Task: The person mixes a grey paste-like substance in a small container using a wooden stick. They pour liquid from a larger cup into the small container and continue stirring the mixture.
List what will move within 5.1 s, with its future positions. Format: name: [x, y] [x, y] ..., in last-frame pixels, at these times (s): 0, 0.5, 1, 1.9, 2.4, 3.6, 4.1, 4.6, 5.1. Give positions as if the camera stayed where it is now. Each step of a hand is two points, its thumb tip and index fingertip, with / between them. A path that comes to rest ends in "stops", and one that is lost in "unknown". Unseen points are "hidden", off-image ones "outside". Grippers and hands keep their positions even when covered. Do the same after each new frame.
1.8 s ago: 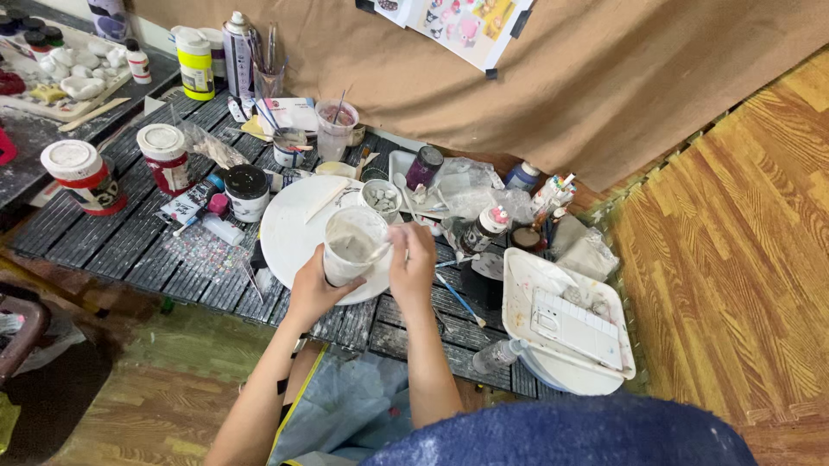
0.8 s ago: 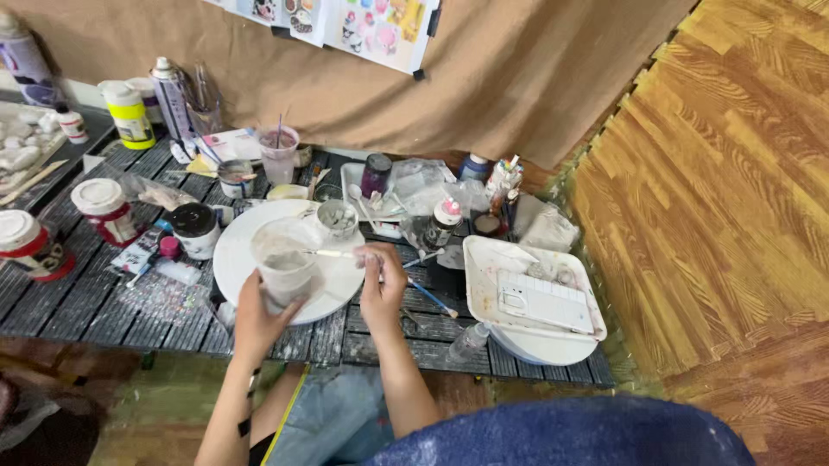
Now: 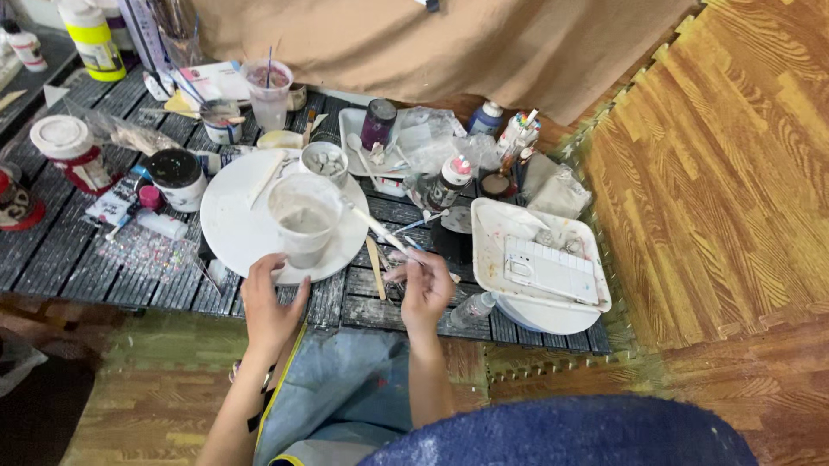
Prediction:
translucent plastic cup of grey paste: [304, 220] [333, 204] [319, 202] stops
wire loop tool with wooden handle: [380, 230] [387, 226] [357, 240] [167, 280] [182, 277] stops
thin blue paintbrush: hidden hidden hidden hidden hidden [373, 197] [373, 197] [373, 197] [356, 185]
left hand: [308, 281]/[282, 254] [342, 250]/[304, 209] [346, 267]/[348, 242] [167, 297]/[159, 294] [184, 294]/[173, 288] [278, 295]/[264, 268] [227, 290]/[224, 274] [356, 323]/[360, 300] [378, 319]/[376, 287]
right hand: [413, 263]/[411, 252] [406, 259]/[405, 252] [376, 284]/[378, 279] [310, 285]/[311, 279] [355, 306]/[359, 292] [390, 286]/[395, 278] [422, 277]/[425, 261] [419, 269]/[420, 256] [354, 206]/[352, 201]

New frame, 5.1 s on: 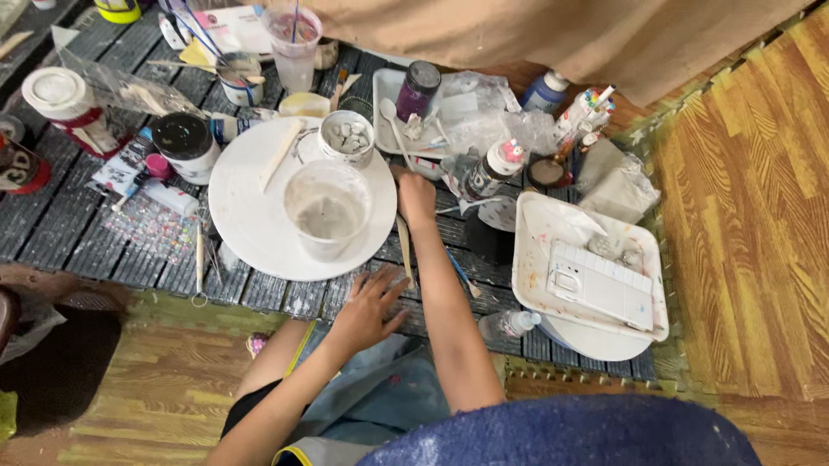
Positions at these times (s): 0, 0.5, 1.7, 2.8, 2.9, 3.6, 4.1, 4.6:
pale wooden modelling stick: [143, 97] [143, 97] [143, 97] [143, 97] [143, 97] [143, 97] [153, 101] [157, 106]
paintbrush with orange bristles: [338, 88] [338, 88] [338, 88] [338, 97] [342, 101] [330, 98] [321, 92] [326, 83]
thin blue paintbrush: [396, 173] [405, 201] hidden hidden hidden hidden hidden hidden
left hand: [407, 313]/[408, 278] [407, 315]/[407, 278] [228, 211]/[220, 195] [230, 197]/[221, 180] [230, 198]/[220, 181] [153, 134]/[141, 121] [193, 116]/[185, 107] [207, 90]/[171, 83]
right hand: [390, 179]/[388, 170] [404, 195]/[409, 190] [364, 117]/[358, 109] [362, 107]/[355, 100] [366, 105]/[357, 96] [352, 111]/[354, 102] [353, 106]/[351, 96] [357, 97]/[351, 85]

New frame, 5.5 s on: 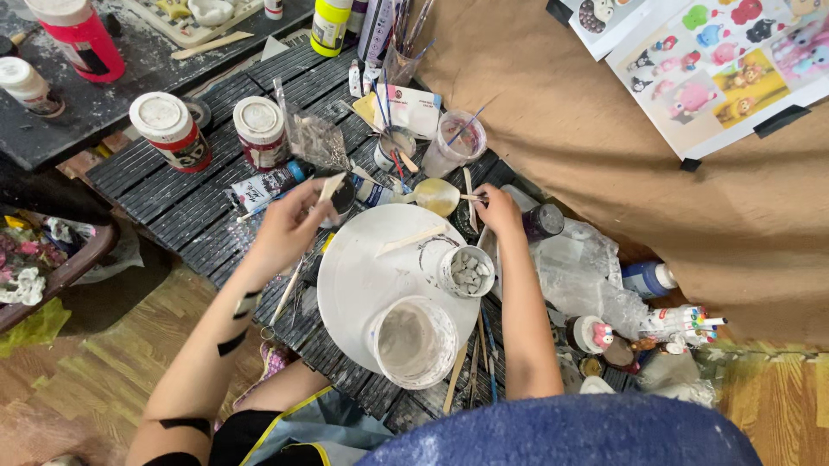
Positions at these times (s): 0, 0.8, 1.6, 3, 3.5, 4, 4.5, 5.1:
pale wooden modelling stick: [330, 188] [315, 249] [397, 320] [407, 327] [404, 311] [423, 303] [428, 300] [431, 291]
left hand: [327, 208]/[333, 185] [316, 262]/[327, 231] [384, 345]/[411, 302] [384, 353]/[386, 324] [366, 330]/[375, 308] [376, 295]/[378, 282] [435, 309]/[450, 291] [438, 325]/[449, 310]
right hand: [474, 202]/[477, 191] [469, 198]/[471, 189] [423, 318]/[426, 304] [455, 320]/[480, 296] [451, 312]/[464, 302] [469, 323]/[482, 317] [455, 346]/[470, 359] [462, 325]/[463, 312]

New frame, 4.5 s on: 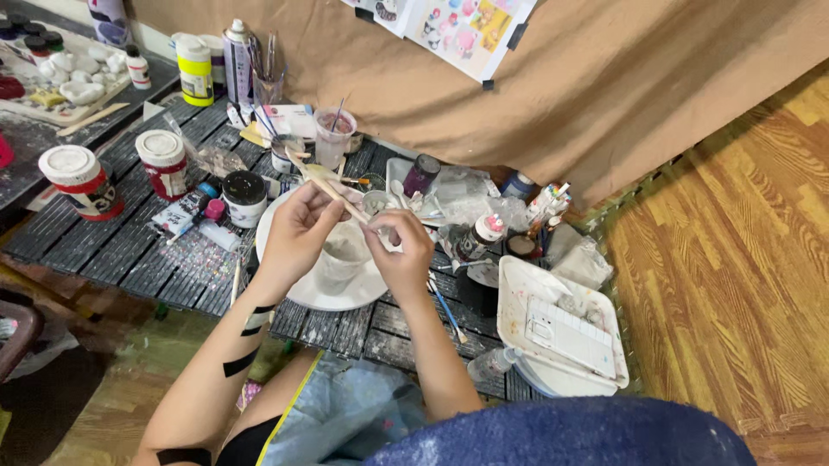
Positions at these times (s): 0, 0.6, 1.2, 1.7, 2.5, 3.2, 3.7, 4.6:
translucent plastic cup of grey paste: [342, 254] [342, 254] [342, 254] [345, 268] [358, 291] [358, 280] [357, 288] [363, 298]
pale wooden modelling stick: [330, 190] [335, 196] [377, 245] [358, 275] [366, 270] [378, 270] [361, 279] [375, 284]
left hand: [340, 200]/[345, 186] [345, 208]/[350, 198] [352, 289]/[323, 203] [354, 301]/[337, 253] [363, 305]/[349, 262] [359, 304]/[341, 257] [362, 304]/[348, 260] [361, 306]/[348, 262]
right hand: [365, 223]/[376, 222] [373, 227]/[371, 220] [397, 234]/[389, 233] [374, 272]/[368, 269] [385, 276]/[378, 267] [394, 277]/[388, 272] [381, 282]/[371, 281] [388, 302]/[381, 298]

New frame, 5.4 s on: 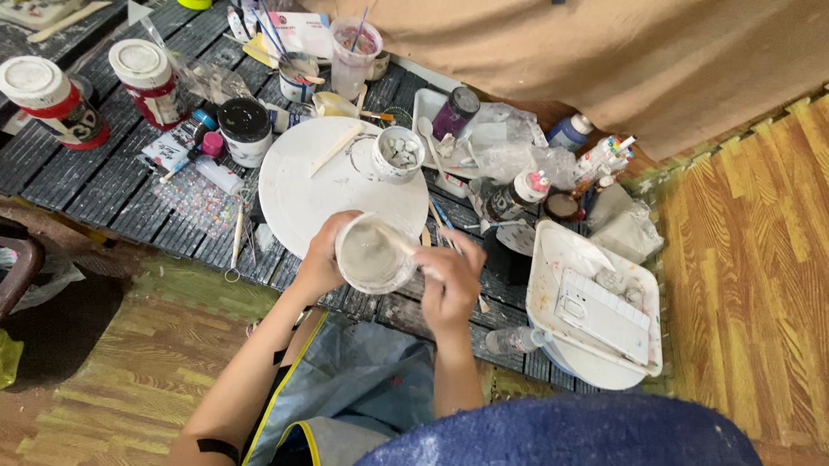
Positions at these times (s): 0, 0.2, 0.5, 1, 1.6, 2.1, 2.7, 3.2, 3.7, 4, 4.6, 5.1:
translucent plastic cup of grey paste: [374, 252] [374, 250] [370, 234] [364, 218] [365, 225] [364, 221] [367, 222] [362, 220] [363, 222] [365, 219] [358, 205] [364, 214]
pale wooden modelling stick: [399, 242] [387, 247] [373, 244] [375, 230] [386, 221] [373, 223] [385, 224] [376, 221] [359, 237] [401, 210] [402, 219] [416, 222]
left hand: [373, 265]/[359, 222] [374, 259]/[360, 216] [375, 261]/[356, 208] [374, 257]/[352, 208] [374, 258]/[353, 209] [375, 260]/[352, 210] [373, 257]/[353, 211] [376, 259]/[353, 212] [376, 259]/[354, 211] [376, 259]/[353, 211] [342, 248]/[304, 179] [366, 262]/[356, 204]
right hand: [429, 263]/[415, 258] [414, 253]/[403, 248] [386, 254]/[379, 247] [393, 209]/[389, 209] [395, 214]/[392, 209] [388, 213]/[386, 209] [390, 220]/[388, 217] [385, 211]/[383, 206] [369, 229]/[366, 227] [440, 198]/[430, 198] [443, 229]/[436, 222] [458, 230]/[454, 223]

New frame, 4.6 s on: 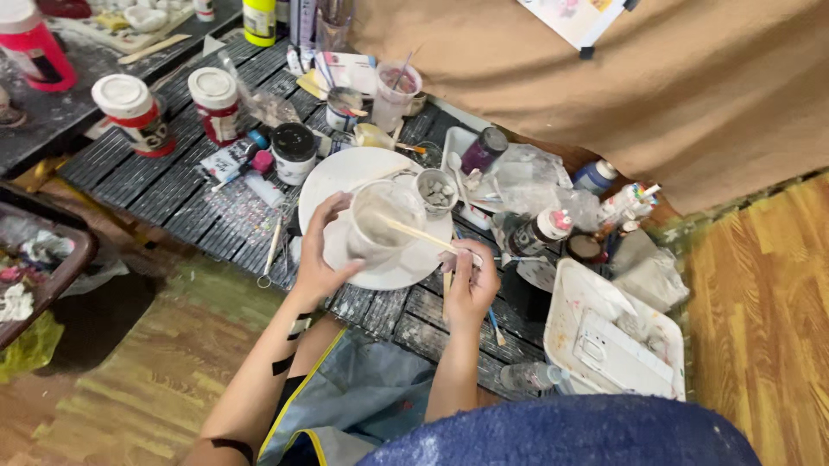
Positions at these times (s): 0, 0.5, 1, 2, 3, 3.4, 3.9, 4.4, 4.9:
translucent plastic cup of grey paste: [385, 221] [389, 231] [399, 262] [403, 275] [395, 238] stops
pale wooden modelling stick: [425, 237] [438, 240] [416, 251] [417, 269] [412, 252] [423, 245] [420, 246] [398, 248] [390, 244]
left hand: [367, 260]/[339, 193] [387, 276]/[383, 221] [399, 277]/[393, 233] [395, 282]/[389, 242] [399, 277]/[382, 233] stops
right hand: [463, 249]/[457, 243] [477, 250]/[473, 244] [431, 259]/[432, 254] [432, 276]/[430, 274] [422, 234]/[423, 237] [431, 232]/[433, 234] [431, 232]/[432, 231] [407, 235]/[404, 236] [395, 237]/[394, 239]

